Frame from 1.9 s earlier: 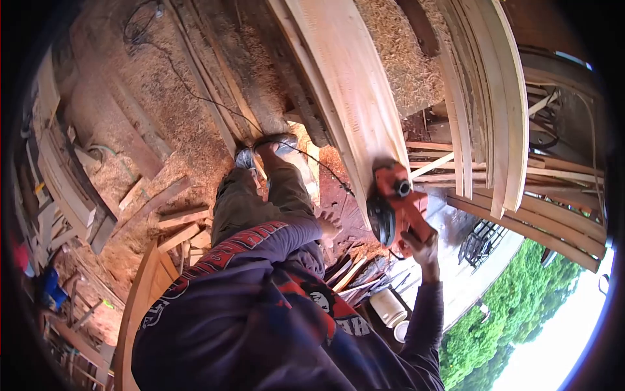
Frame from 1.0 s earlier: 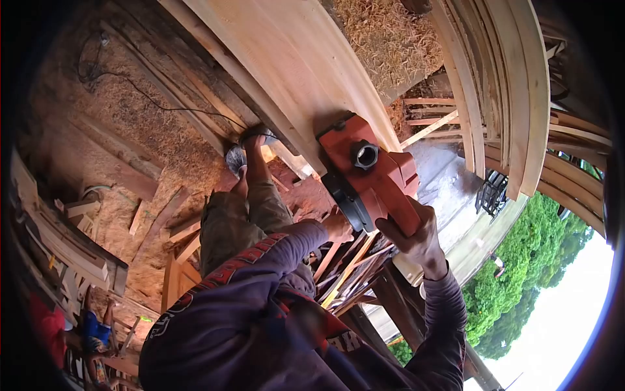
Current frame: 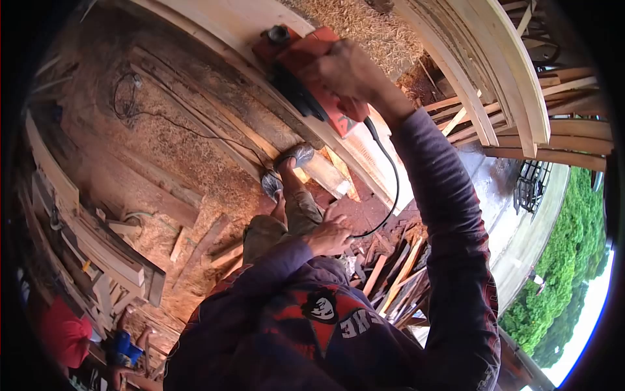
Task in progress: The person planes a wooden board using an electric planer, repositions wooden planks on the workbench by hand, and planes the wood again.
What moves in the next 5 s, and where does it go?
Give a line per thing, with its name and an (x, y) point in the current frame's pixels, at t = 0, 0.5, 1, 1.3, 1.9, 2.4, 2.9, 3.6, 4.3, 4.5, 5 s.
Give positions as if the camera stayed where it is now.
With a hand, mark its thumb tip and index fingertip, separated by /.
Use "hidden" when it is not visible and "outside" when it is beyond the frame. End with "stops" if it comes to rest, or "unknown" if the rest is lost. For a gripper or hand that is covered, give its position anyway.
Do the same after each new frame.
orange electric planer: (311, 76) (422, 207) (408, 176) (385, 140) (277, 11) (354, 67) (445, 205) (391, 104) (435, 191) (430, 180) (383, 111)
black power cord: (376, 228) (397, 260) (356, 222) (328, 193) (179, 99) (213, 124) (406, 238) (281, 182) (389, 223) (374, 222) (303, 215)
left hand: (351, 241)/(345, 236) (323, 249)/(325, 239) (300, 205)/(305, 192) (275, 168)/(280, 155) (177, 84)/(177, 74) (223, 100)/(223, 89) (387, 221)/(390, 205) (318, 181)/(316, 168) (368, 214)/(370, 197) (351, 201)/(350, 187) (343, 205)/(341, 195)
right hand: (306, 73)/(303, 69) (431, 239)/(435, 227) (419, 214)/(421, 203) (396, 187)/(397, 168) (244, 21)/(248, 20) (338, 91)/(334, 79) (448, 237)/(449, 227) (374, 122)/(372, 117) (448, 228)/(450, 219) (442, 218)/(443, 207) (367, 128)/(366, 122)

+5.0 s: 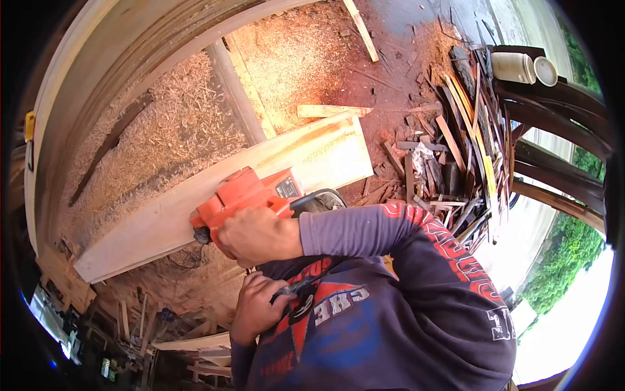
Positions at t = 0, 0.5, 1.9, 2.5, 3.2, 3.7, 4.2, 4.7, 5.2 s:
orange electric planer: (242, 203) (377, 160) (349, 159) (175, 228) (170, 223) (350, 149) (229, 192) (132, 241) (97, 267)
black power cord: (298, 284) (346, 257) (331, 269) (268, 292) (236, 308) (321, 265) (274, 278) (208, 290) (148, 288)
left hand: (291, 296)/(286, 289) (311, 281)/(305, 274) (297, 294)/(291, 286) (256, 308)/(252, 301) (236, 312)/(234, 305) (294, 288)/(286, 279) (251, 292)/(248, 283) (205, 304)/(203, 296) (166, 311)/(163, 306)
right hand: (249, 248)/(245, 238) (419, 185)/(409, 172) (384, 181)/(389, 171) (195, 243)/(187, 231) (182, 251)/(178, 242) (388, 172)/(389, 161) (255, 215)/(251, 201) (146, 258)/(144, 247) (94, 276)/(93, 271)

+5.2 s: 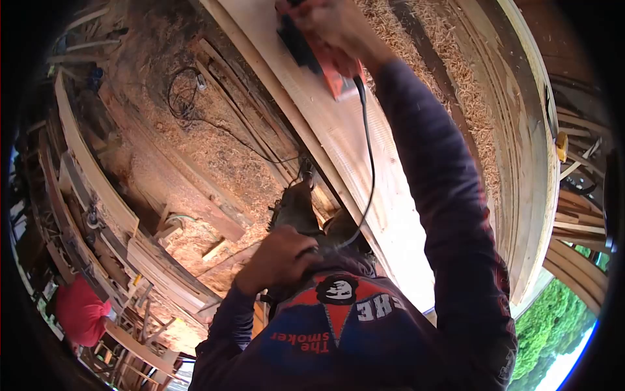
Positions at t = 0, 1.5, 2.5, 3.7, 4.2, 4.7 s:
orange electric planer: (320, 39) (352, 86) (279, 4) outside outside outside
black power cord: (356, 233) (351, 228) (237, 112) (221, 79) (193, 7) (222, 71)
left hand: (315, 261)/(313, 249) (298, 227)/(298, 215) (181, 123)/(182, 105) (173, 84)/(175, 82) (158, 50)/(158, 51) (175, 76)/(178, 72)
right hand: (301, 21)/(300, 13) (349, 105)/(363, 101) (277, 19)/(279, 13) outside unknown

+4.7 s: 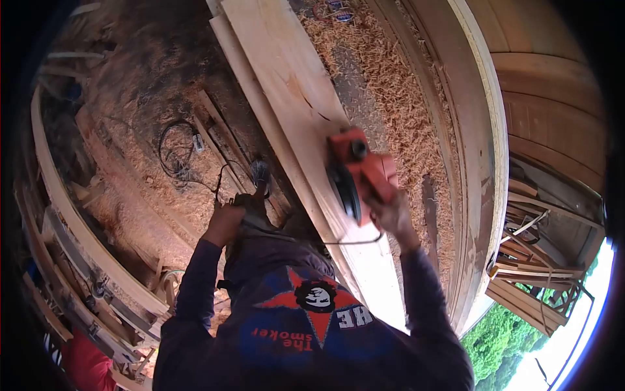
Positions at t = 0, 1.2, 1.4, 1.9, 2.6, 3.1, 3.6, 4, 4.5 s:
orange electric planer: (361, 176) (282, 20) (274, 7) (352, 208) (272, 65) (256, 39) (363, 251) (331, 166) (263, 4)
black power cord: (298, 239) (293, 165) (279, 152) (295, 247) (296, 205) (270, 173) (291, 253) (293, 233) (261, 146)
left hand: (240, 224)/(240, 218) (248, 208)/(246, 199) (247, 199)/(240, 189) (244, 234)/(244, 224) (240, 224)/(238, 214) (232, 228)/(233, 220) (248, 244)/(250, 236) (239, 243)/(240, 232) (249, 200)/(245, 192)
right hand: (366, 195)/(367, 183) outside outside (356, 243)/(359, 234) (269, 65)/(273, 65) (248, 23)/(248, 23) (356, 276)/(361, 269) (331, 185)/(328, 179) outside

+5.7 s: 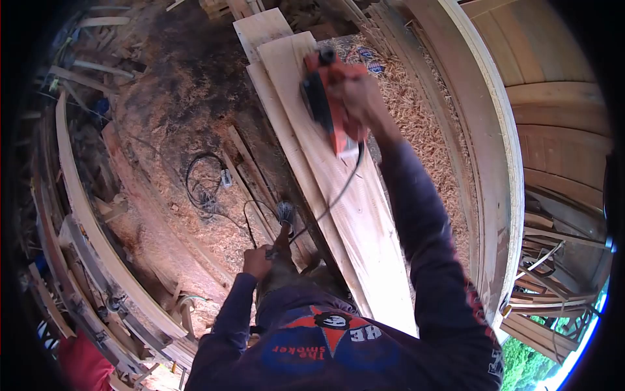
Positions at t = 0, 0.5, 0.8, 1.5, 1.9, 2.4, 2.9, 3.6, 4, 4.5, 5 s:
orange electric planer: (332, 96) (350, 130) (408, 282) (408, 304) (390, 235) (423, 343) (421, 353) (414, 277) (416, 348) (410, 372) (413, 346)
black power cord: (312, 223) (313, 222) (326, 291) (347, 331) (285, 302) (359, 344) (375, 361) (313, 327) (331, 340) (370, 366) (354, 358)
left hand: (274, 259)/(271, 249) (268, 260)/(264, 252) (281, 273)/(286, 263) (320, 323)/(330, 312) (285, 306)/(286, 295) (339, 336)/(345, 329) (358, 356)/(361, 349) (310, 330)/(314, 323) (313, 344)/(316, 339) (356, 365)/(361, 359) (340, 359)/(345, 353)
right hand: (332, 90)/(331, 83) (351, 132)/(355, 126) (404, 301)/(408, 287) (396, 322)/(400, 308) (378, 238)/(374, 230) (419, 355)/(422, 349) (418, 366)/(421, 361) (407, 286)/(404, 279) (408, 360)/(410, 352) (408, 383)/(410, 380) (406, 357)/(408, 347)

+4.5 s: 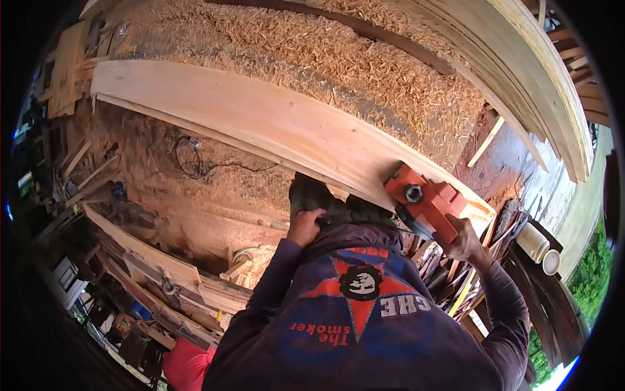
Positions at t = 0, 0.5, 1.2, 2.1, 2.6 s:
orange electric planer: (426, 205) (282, 123) (436, 213) (463, 289) (509, 184)
long pale wooden board: (278, 119) (278, 119) (278, 119) (363, 176) (315, 153)
black power cord: (356, 222) (319, 216) (359, 220) hidden hidden
left hand: (316, 224)/(325, 212) (287, 222)/(294, 211) (325, 219)/(334, 209) (411, 180)/(413, 156) (348, 142)/(330, 125)
right hand: (437, 237)/(437, 226) (280, 152)/(288, 135) (443, 243)/(442, 228) (460, 299)/(462, 298) (510, 209)/(513, 198)

